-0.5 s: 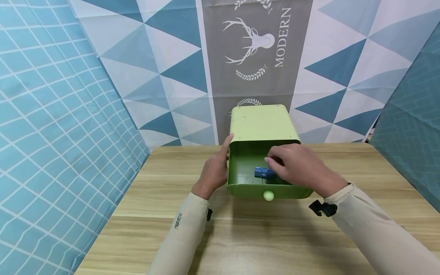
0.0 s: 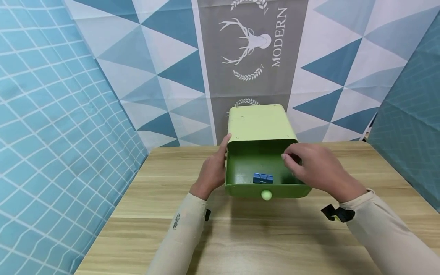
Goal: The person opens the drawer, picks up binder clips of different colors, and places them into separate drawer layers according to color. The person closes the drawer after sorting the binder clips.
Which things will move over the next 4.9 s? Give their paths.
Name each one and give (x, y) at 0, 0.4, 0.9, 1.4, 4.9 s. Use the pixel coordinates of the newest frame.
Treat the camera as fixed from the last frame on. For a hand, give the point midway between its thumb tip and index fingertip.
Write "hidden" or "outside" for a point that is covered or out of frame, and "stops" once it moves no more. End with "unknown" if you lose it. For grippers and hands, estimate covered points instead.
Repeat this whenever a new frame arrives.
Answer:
right hand: (282, 161) (295, 159) (311, 168) (320, 181) unknown

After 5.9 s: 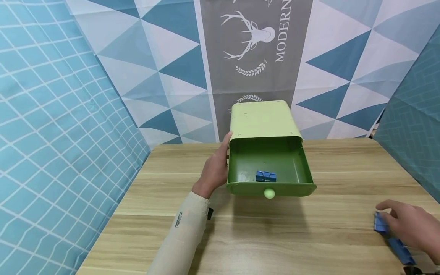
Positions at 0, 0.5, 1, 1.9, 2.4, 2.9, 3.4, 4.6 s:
blue binder clip: (380, 223) (371, 213) (356, 200) (336, 178) (326, 156) (307, 148) (283, 156) (277, 169)
right hand: (381, 216) (370, 205) (355, 193) (336, 171) (328, 149) (306, 141) (279, 148) (277, 152)

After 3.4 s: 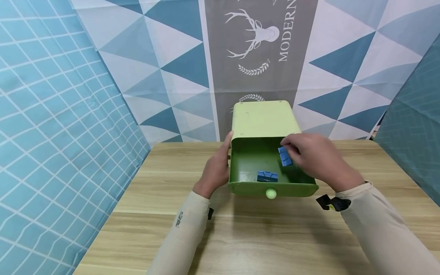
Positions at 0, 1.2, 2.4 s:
blue binder clip: (285, 157) (279, 170) (279, 170)
right hand: (281, 148) (279, 152) (351, 184)

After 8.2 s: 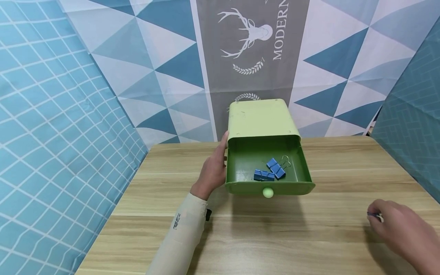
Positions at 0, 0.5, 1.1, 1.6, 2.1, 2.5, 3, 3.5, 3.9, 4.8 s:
blue binder clip: (374, 215) (350, 205) (330, 173) (307, 157) (276, 154) (264, 163) (259, 167) (269, 177) stops
right hand: (371, 219) (348, 202) (332, 171) (313, 153) (282, 151) (269, 155) (263, 159) (266, 171) (270, 183) (286, 211)

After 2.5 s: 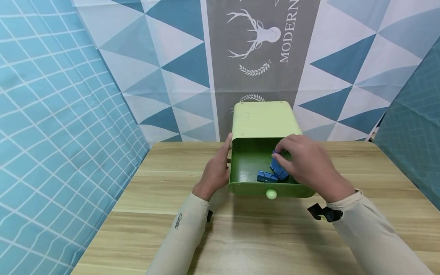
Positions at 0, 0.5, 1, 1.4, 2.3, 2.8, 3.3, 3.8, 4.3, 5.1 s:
blue binder clip: (277, 163) (271, 167) (284, 177) (284, 177) (284, 177) (284, 177) (284, 177) (284, 177) (284, 177) hidden
green plastic drawer with round knob: (272, 187) (272, 187) (272, 187) (272, 187) (272, 187) (272, 187) (272, 187) (273, 187) (272, 177) (270, 161)
right hand: (274, 157) (268, 160) (271, 172) (275, 184) (291, 213) (277, 217) (269, 206) (266, 204) (265, 194) (263, 176)

